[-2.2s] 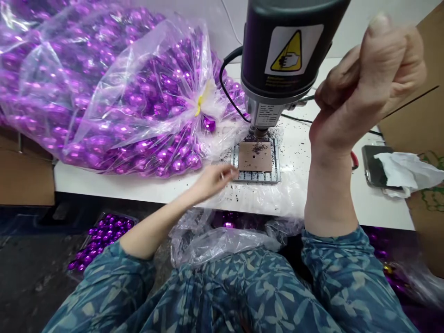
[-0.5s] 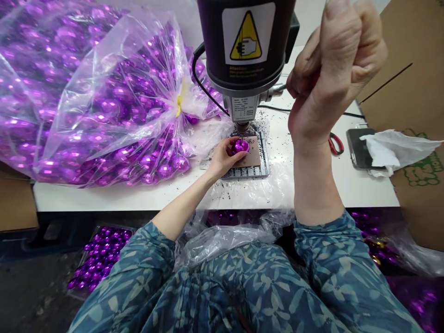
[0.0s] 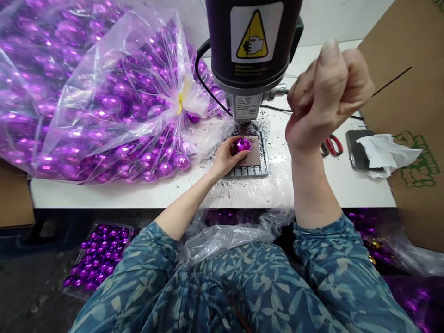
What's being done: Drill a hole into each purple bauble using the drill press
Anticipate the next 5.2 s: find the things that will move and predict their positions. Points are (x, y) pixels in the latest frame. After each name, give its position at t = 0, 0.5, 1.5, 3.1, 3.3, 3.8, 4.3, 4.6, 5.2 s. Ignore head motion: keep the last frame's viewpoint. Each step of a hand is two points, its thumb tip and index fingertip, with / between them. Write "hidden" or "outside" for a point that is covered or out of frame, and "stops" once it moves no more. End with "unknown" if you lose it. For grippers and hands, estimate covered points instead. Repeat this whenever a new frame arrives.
drill press feed lever: (284, 92) (282, 97) (287, 83) (289, 72) (289, 75) (288, 79) stops
shiny purple bauble: hidden hidden hidden (212, 104) (205, 124) (227, 149) (236, 144) (239, 147) (243, 145)
left hand: (248, 152)/(242, 138) (248, 152)/(242, 138) (243, 152)/(235, 143) (210, 100)/(210, 97) (195, 114)/(203, 113) (229, 152)/(225, 139) (239, 152)/(234, 137) (244, 156)/(239, 140) (249, 154)/(242, 138)
right hand: (349, 38)/(309, 98) (309, 97)/(303, 128) outside/(329, 31) unknown

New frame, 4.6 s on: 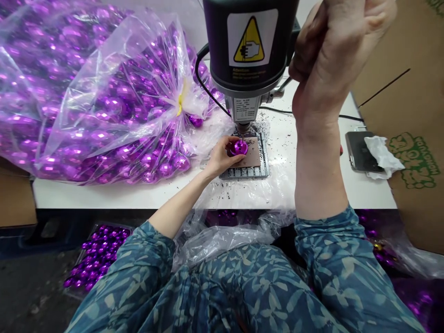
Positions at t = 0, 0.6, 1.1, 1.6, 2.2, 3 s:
drill press feed lever: (286, 82) (285, 84) (282, 90) (281, 97) (282, 88) (288, 77)
left hand: (244, 157)/(239, 141) (249, 155)/(242, 139) (249, 156)/(240, 141) (250, 155)/(240, 142) (250, 155)/(240, 142) (200, 130)/(207, 126)
right hand: outside/(328, 28) outside/(325, 33) outside/(314, 76) (310, 89)/(299, 127) outside/(312, 89) outside/(337, 28)

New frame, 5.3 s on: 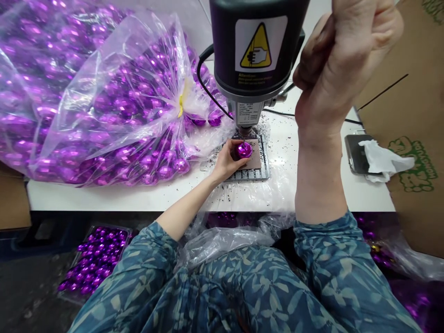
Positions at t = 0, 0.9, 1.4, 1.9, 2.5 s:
drill press feed lever: hidden (284, 103) (287, 94) (291, 86) (291, 85)
shiny purple bauble: (244, 150) (243, 149) (244, 150) (225, 227) hidden
left hand: (249, 159)/(242, 143) (251, 159)/(241, 144) (251, 159)/(241, 144) (232, 241)/(241, 225) (219, 128)/(222, 114)

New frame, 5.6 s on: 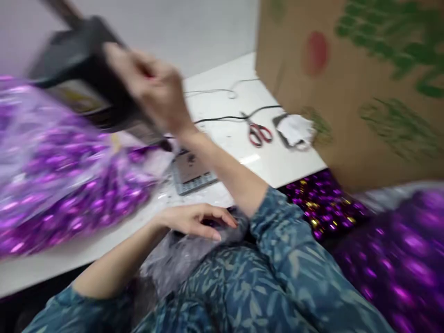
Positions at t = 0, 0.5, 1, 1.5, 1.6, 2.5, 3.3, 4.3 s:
drill press feed lever: hidden (147, 105) (130, 105) (138, 108) (142, 107) (141, 109) (137, 117) (145, 107)
shiny purple bauble: hidden (157, 138) (148, 137) (160, 166) (167, 164) (188, 158) stops
left hand: (224, 242)/(235, 233) (151, 150)/(158, 143) (147, 134)/(146, 127) (160, 164)/(163, 163) (168, 164)/(170, 161) (196, 164)/(184, 153) stops
right hand: (117, 18)/(124, 44) (88, 4)/(155, 77) (68, 32)/(154, 82) (80, 34)/(155, 76) (91, 37)/(159, 74) (97, 46)/(144, 73) (125, 95)/(172, 122) (98, 24)/(162, 87)

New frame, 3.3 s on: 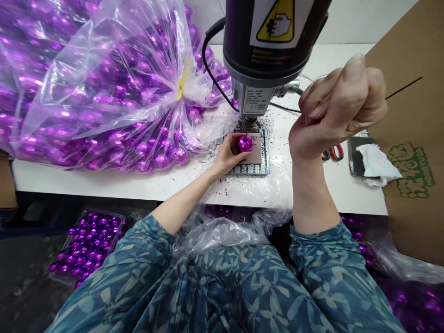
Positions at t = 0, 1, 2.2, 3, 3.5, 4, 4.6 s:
drill press feed lever: (297, 90) (304, 79) (307, 65) (306, 76) (308, 77) (307, 77) (301, 88)
shiny purple bauble: hidden hidden (203, 108) (236, 143) (242, 144) (246, 144) (245, 142)
left hand: (251, 154)/(243, 136) (251, 153)/(241, 138) (208, 116)/(204, 101) (239, 142)/(232, 135) (245, 148)/(240, 138) (250, 150)/(245, 134) (249, 149)/(243, 137)
right hand: (372, 60)/(319, 113) outside/(355, 61) unknown

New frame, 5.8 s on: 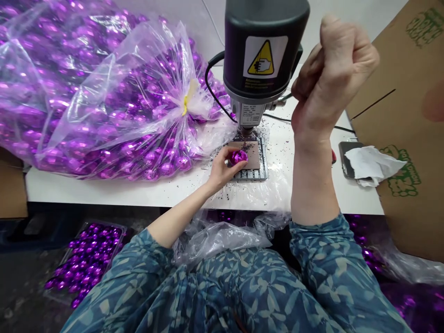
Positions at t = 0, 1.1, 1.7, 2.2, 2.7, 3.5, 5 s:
drill press feed lever: (287, 97) (288, 91) (287, 96) (287, 98) (283, 103) (283, 109) (287, 87)
shiny purple bauble: hidden hidden (234, 146) (242, 150) (244, 151) (244, 151) hidden
right hand: outside/(321, 65) outside/(319, 76) (357, 16)/(325, 71) (357, 25)/(320, 76) (344, 65)/(308, 109) (302, 116)/(297, 145) outside/(318, 65)

